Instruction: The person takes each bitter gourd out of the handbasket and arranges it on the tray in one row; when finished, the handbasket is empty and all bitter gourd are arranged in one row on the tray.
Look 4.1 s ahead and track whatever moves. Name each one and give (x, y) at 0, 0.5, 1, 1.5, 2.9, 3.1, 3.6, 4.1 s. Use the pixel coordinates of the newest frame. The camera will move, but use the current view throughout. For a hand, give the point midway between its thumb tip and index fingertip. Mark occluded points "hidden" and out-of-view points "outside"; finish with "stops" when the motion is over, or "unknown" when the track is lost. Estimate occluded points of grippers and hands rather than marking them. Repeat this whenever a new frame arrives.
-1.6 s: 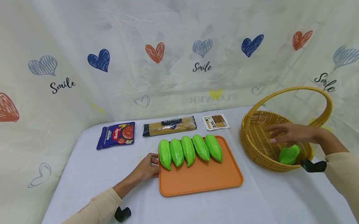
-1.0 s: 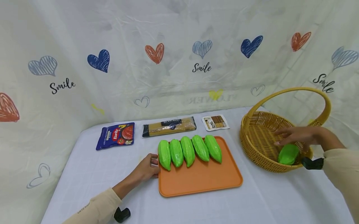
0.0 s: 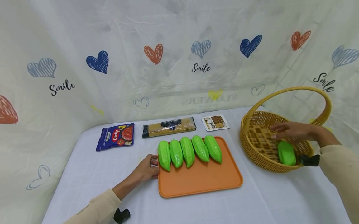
green bitter gourd: (287, 153) (284, 153) (272, 150) (269, 149) (273, 139) (274, 138) (273, 139) (272, 141)
right hand: (278, 133) (278, 135) (276, 142) (269, 142) (276, 128) (277, 127) (276, 127) (275, 129)

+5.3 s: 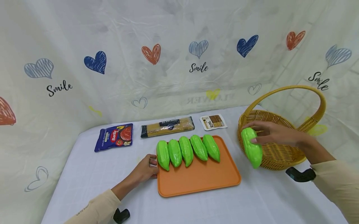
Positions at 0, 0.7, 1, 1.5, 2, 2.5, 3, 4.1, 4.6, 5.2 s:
green bitter gourd: (252, 147) (236, 146) (230, 147) (224, 146) (223, 143) (222, 143) (223, 143) (222, 148) stops
right hand: (253, 135) (236, 136) (231, 137) (223, 136) (223, 132) (223, 132) (225, 132) (222, 139) stops

